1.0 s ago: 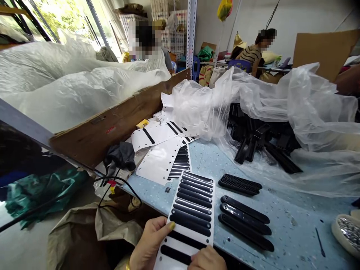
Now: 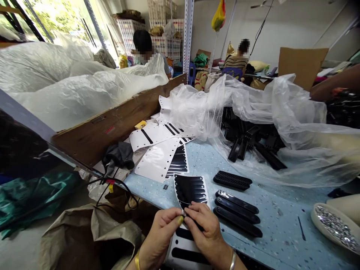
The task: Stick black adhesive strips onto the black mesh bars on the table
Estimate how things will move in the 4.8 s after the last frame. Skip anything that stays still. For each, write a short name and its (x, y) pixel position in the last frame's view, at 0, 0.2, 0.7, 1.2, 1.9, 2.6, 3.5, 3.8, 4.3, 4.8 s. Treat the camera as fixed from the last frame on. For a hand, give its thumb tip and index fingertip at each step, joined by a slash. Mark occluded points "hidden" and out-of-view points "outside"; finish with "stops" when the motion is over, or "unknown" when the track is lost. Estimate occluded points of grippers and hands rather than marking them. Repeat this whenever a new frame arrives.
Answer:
white backing sheet of black strips: (190, 221) (192, 218) (194, 200) (165, 159) (170, 157) stops
black adhesive strip: (190, 215) (193, 213) (228, 193) (252, 206) (252, 223) (276, 219) (257, 178) (246, 173) (242, 183) (234, 182)
left hand: (187, 219)/(190, 222) (187, 215)/(188, 220) (184, 179)/(188, 179) (166, 140)/(163, 138) (256, 226)/(246, 229) (225, 190)/(219, 182) (215, 174)/(213, 168) (220, 176)/(220, 177) (220, 181)/(223, 178) (221, 180)/(223, 179)
right hand: (189, 219)/(183, 210) (193, 213)/(185, 208) (238, 203)/(228, 199) (266, 212)/(261, 206) (260, 229)/(254, 219) (287, 234)/(281, 228) (262, 186)/(259, 188) (253, 182)/(249, 182) (256, 190)/(251, 186) (249, 189)/(244, 188)

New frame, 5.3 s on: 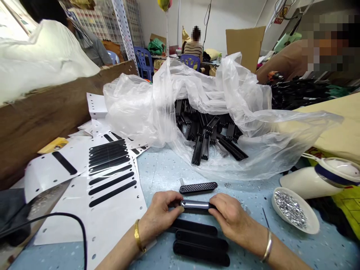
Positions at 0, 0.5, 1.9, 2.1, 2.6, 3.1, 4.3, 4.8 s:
black adhesive strip: (198, 204) (197, 205) (196, 205) (197, 204) (198, 205) (202, 205) (214, 208) (209, 205)
black mesh bar: (197, 208) (196, 208) (196, 208) (197, 208) (198, 208) (202, 208) (207, 207) (201, 204)
left hand: (182, 207)/(186, 204) (182, 208)/(185, 205) (181, 207)/(188, 206) (182, 207)/(188, 206) (181, 206)/(187, 205) (181, 206)/(186, 204) (210, 209)/(213, 212) (208, 208)/(213, 207)
right hand: (213, 208)/(210, 210) (211, 209)/(211, 213) (210, 209)/(207, 207) (211, 209)/(206, 205) (213, 210)/(206, 206) (225, 212)/(225, 205) (221, 214)/(218, 206) (270, 220)/(270, 224)

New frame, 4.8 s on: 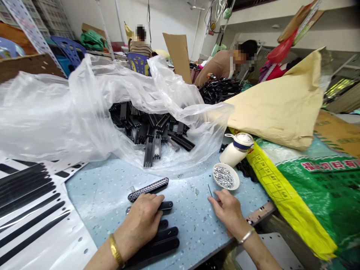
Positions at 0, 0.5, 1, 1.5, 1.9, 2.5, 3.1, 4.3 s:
black adhesive strip: (160, 205) (156, 208) (153, 208) (153, 208) (153, 208) (152, 209) (159, 207) (160, 209)
black mesh bar: (152, 208) (151, 210) (151, 210) (151, 210) (151, 210) (150, 210) (151, 210) (158, 212)
thin black pick tool: (210, 193) (194, 205) (180, 202) (179, 202) (178, 202) (199, 194) (200, 196) (203, 197)
left hand: (159, 209)/(165, 206) (167, 209)/(165, 213) (167, 210)/(168, 212) (167, 210)/(166, 213) (167, 211)/(172, 207) (168, 210)/(172, 209) (166, 212)/(172, 208) (154, 212)/(155, 216)
right hand: (213, 195)/(215, 198) (197, 205)/(193, 206) (182, 200)/(179, 210) (180, 201)/(176, 209) (177, 201)/(173, 207) (200, 196)/(193, 192) (174, 205)/(174, 210) (174, 207)/(177, 210)

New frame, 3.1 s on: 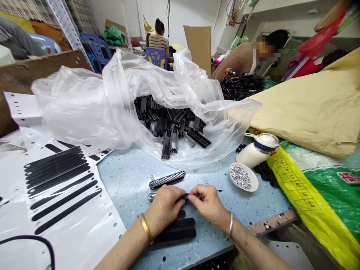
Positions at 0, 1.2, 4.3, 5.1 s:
white backing sheet of black strips: (65, 202) (65, 202) outside outside
black adhesive strip: (177, 197) (178, 198) (166, 208) (166, 208)
black adhesive strip: hidden hidden (84, 267) outside
black mesh bar: (170, 198) (176, 201) (166, 211) (166, 211)
left hand: (182, 202)/(188, 199) (172, 200)/(173, 204) outside outside
right hand: (190, 196)/(190, 201) (190, 198)/(193, 201) outside outside

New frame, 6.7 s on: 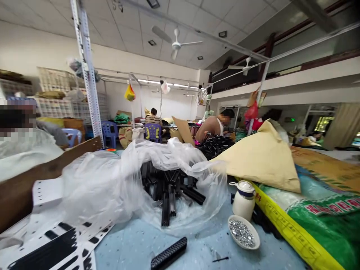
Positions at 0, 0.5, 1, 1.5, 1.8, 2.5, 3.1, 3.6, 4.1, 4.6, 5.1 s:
black adhesive strip: hidden hidden outside (202, 266) (189, 269) (181, 250) (173, 261) (170, 263) stops
black mesh bar: (169, 254) (169, 254) (169, 254) (169, 254) (169, 254) (170, 266) (172, 267) (171, 268) stops

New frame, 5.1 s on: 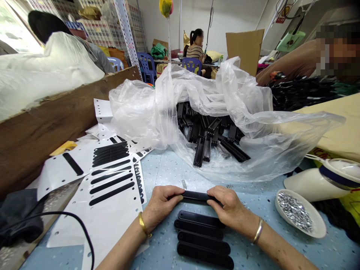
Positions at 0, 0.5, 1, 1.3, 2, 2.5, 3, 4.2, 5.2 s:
left hand: (181, 196)/(186, 193) (181, 198)/(184, 190) (182, 198)/(186, 193) (182, 199)/(186, 194) (182, 199)/(184, 196) (182, 199)/(184, 196) (182, 199)/(184, 197) (184, 191)/(183, 198) (185, 190)/(184, 197)

